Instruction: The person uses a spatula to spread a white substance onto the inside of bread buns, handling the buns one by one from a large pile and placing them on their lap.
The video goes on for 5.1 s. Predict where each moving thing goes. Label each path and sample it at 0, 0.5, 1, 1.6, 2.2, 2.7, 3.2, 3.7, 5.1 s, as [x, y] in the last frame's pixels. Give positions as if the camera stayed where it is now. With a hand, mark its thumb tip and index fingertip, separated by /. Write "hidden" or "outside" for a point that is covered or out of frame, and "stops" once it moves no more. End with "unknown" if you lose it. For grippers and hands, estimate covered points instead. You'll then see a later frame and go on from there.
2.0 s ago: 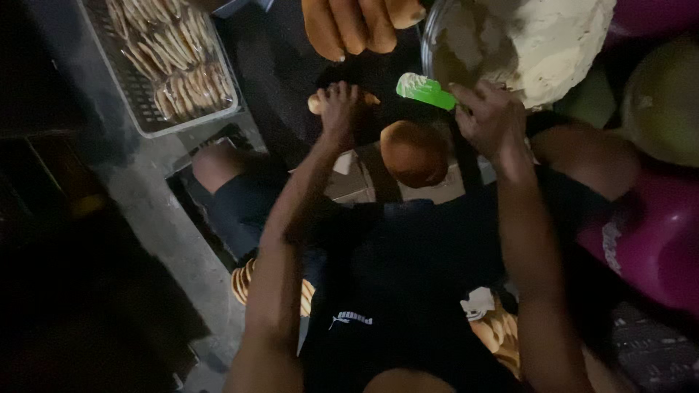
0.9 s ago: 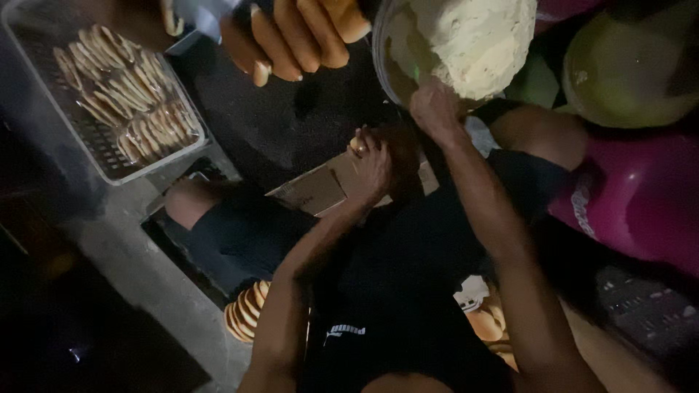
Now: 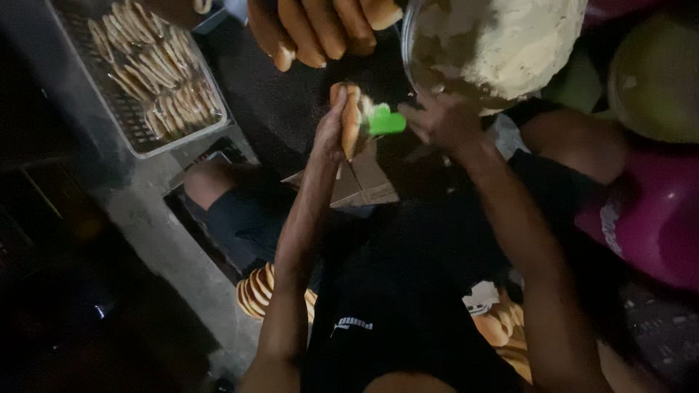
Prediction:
green spatula: [384, 121] [376, 138] [416, 87] [427, 83] [434, 97] [429, 78] stops
sliced bread bun: [349, 118] [342, 101] [322, 102] [251, 66] [239, 63] hidden hidden hidden hidden
long stack of buns: [258, 286] [258, 286] [258, 286] [258, 286] [258, 286] [258, 286] [258, 286] [258, 286] [238, 317]
left hand: [341, 90]/[365, 97] [340, 98]/[355, 94] [340, 98]/[330, 84] [257, 65]/[261, 54] [319, 149]/[305, 133] [271, 157]/[254, 145] [247, 278]/[238, 280] [308, 301]/[300, 311] [288, 285]/[261, 291]
right hand: [407, 120]/[400, 107] [407, 135]/[396, 123] [451, 99]/[446, 77] [457, 101]/[457, 76] [456, 100]/[454, 93] [379, 145]/[374, 130] [349, 125]/[348, 118] [347, 121]/[349, 110] [381, 107]/[380, 99]

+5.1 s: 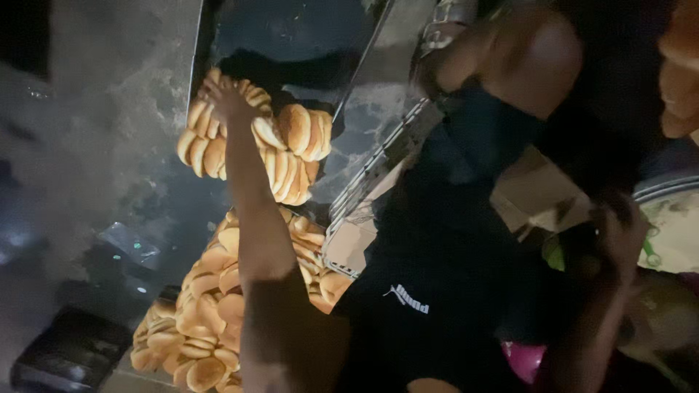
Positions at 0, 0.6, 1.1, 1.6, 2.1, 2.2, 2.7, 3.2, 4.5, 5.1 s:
long stack of buns: [235, 109] [345, 6] [605, 192] [556, 160] [516, 122] stops
small stack of buns: [306, 131] [306, 131] [306, 131] [306, 131] [318, 104] [299, 108] [663, 197] [577, 193] hidden hidden
stack of buns: [205, 153] [205, 153] [205, 153] [205, 153] [205, 153] [205, 153] [205, 153] [205, 153] [245, 116] [693, 235]
left hand: [264, 113]/[222, 71] [347, 88]/[299, 45] [513, 225]/[542, 238] [430, 146]/[420, 118] [324, 110]/[297, 98] [306, 102]/[283, 89] [572, 202]/[597, 198] [520, 129]/[521, 90] [270, 123]/[244, 94] [567, 232]/[620, 260]
right hand: [606, 205]/[607, 195] [586, 223]/[573, 175] [632, 162]/[622, 130] [616, 182]/[622, 135] outside/[673, 173] outside/[685, 185] [695, 273]/[685, 205] [574, 212]/[589, 193] [633, 215]/[647, 210] [612, 235]/[629, 212]

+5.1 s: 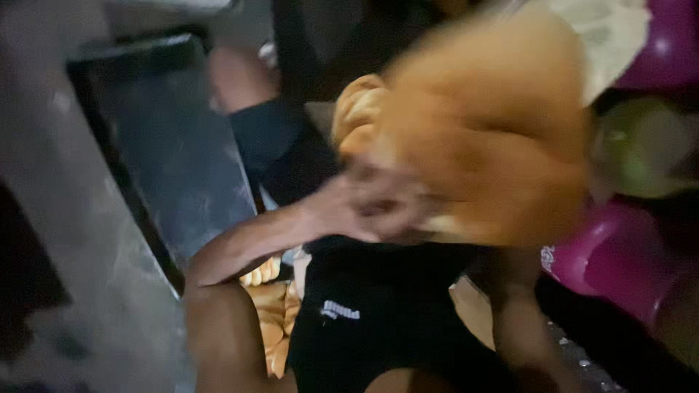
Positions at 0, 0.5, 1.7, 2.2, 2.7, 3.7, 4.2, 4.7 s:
stack of buns: [481, 131] [463, 166] [427, 160] [433, 149] [418, 179] [398, 191] stops
stack of buns: hidden hidden [231, 258] [218, 252] [152, 179] [447, 167] [459, 163] [411, 134]
left hand: [407, 202]/[428, 207] [419, 218]/[431, 199] [261, 225]/[234, 237] [229, 245]/[207, 250] [204, 199]/[182, 179] [364, 209]/[366, 166] [366, 203]/[372, 155] [364, 192]/[367, 144]
right hand: [479, 157]/[483, 124] [516, 137]/[511, 105] [424, 150]/[431, 116] [430, 143]/[439, 107] [417, 171]/[432, 128] [458, 147]/[457, 146] [450, 181]/[443, 172] [456, 169]/[451, 162]

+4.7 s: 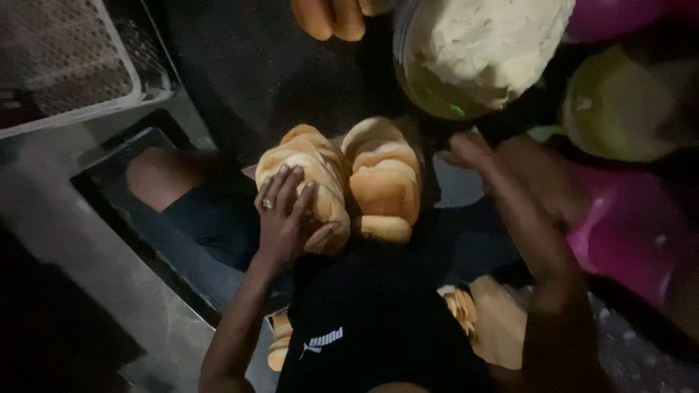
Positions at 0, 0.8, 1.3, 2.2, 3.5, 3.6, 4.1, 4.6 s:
green spatula: [455, 109] [455, 109] [449, 102] [435, 86] [411, 96] [403, 75] [456, 55] [459, 64]
stack of buns: [304, 191] [305, 193] [322, 198] stops
sliced bread bun: hidden [319, 217] [295, 229] [304, 186] [328, 105] [331, 116] [238, 29] [256, 36]
left hand: [334, 223]/[314, 181] [323, 214]/[290, 182] [295, 238]/[280, 229] [307, 221]/[295, 138] [314, 113]/[321, 89] [318, 122]/[331, 99] [249, 47]/[239, 22] [279, 27]/[269, 2]
right hand: [447, 152]/[442, 146] [401, 235]/[398, 203] [424, 108]/[427, 108] [438, 91]/[448, 81] [417, 110]/[415, 91] [420, 97]/[413, 80] [485, 95]/[479, 79] [491, 91]/[483, 69]

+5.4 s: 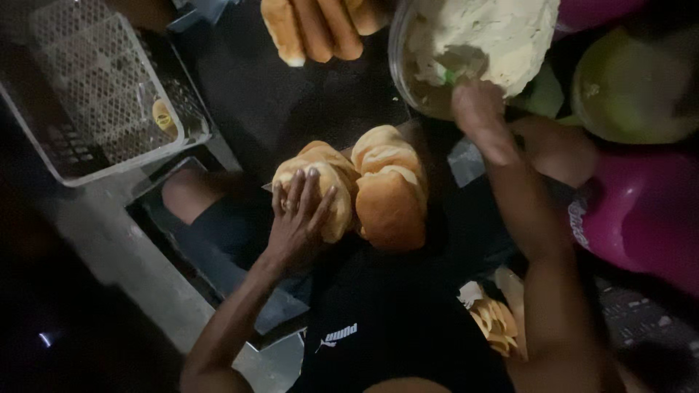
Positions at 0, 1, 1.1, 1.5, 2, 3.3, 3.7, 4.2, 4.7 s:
green spatula: [450, 75] [398, 142] [395, 140] [385, 142] [453, 55] hidden [452, 90] [391, 152] [391, 165]
sliced bread bun: [311, 194] [358, 134] [355, 126] [322, 106] [289, 79] [320, 54] stops
sliced bread bun: hidden hidden hidden hidden [318, 184] [328, 189] [326, 179] [345, 145] [333, 127]
left hand: [337, 238]/[337, 185] [343, 109]/[362, 109] [338, 105]/[358, 106] [327, 112]/[326, 98] [299, 72]/[298, 59] [352, 228]/[331, 167] [347, 205]/[335, 165] [344, 134]/[360, 129] [348, 134]/[348, 119]
right hand: [465, 98]/[467, 98] [421, 137]/[416, 120] [418, 142]/[416, 120] [420, 128]/[412, 114] [487, 69]/[481, 50] [473, 118]/[474, 120] [460, 110]/[461, 106] [416, 150]/[409, 137] [423, 154]/[413, 142]

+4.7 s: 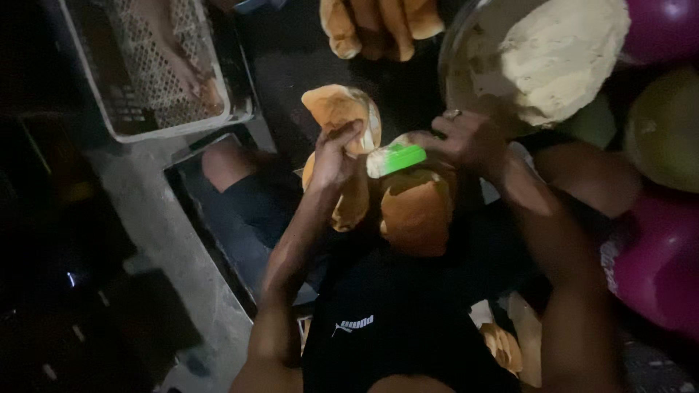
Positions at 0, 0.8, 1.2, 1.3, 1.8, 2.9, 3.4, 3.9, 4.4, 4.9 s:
green spatula: [398, 159] [457, 78] [479, 58] [494, 65] [455, 114] [391, 143] [390, 146] [450, 87] [469, 78] [488, 110]
stack of buns: [345, 201] [345, 201] [345, 201] [345, 201] [345, 201] [345, 201] [345, 201] [345, 201] [345, 201] [333, 194]
sliced bread bun: [343, 118] [311, 61] [282, 6] [279, 15] [330, 18] stops
sliced bread bun: hidden [319, 178] [319, 178] [319, 178] [328, 185] [361, 136] [336, 110] [313, 88] [289, 26] [288, 24]
left hand: [357, 124]/[358, 110] [310, 72]/[309, 62] [292, 21]/[289, 13] [304, 52]/[289, 30] [330, 222]/[332, 153] [350, 97]/[374, 108] [344, 107]/[354, 96] [330, 86]/[327, 65] [306, 42]/[294, 30] [336, 224]/[344, 174]
right hand: [431, 150]/[422, 138] [499, 85]/[493, 73] [502, 78]/[505, 61] [504, 81]/[511, 71] [467, 126]/[476, 119] [417, 138]/[411, 124] [422, 135]/[412, 128] [489, 96]/[481, 80] [494, 95]/[495, 79] [509, 126]/[511, 118]

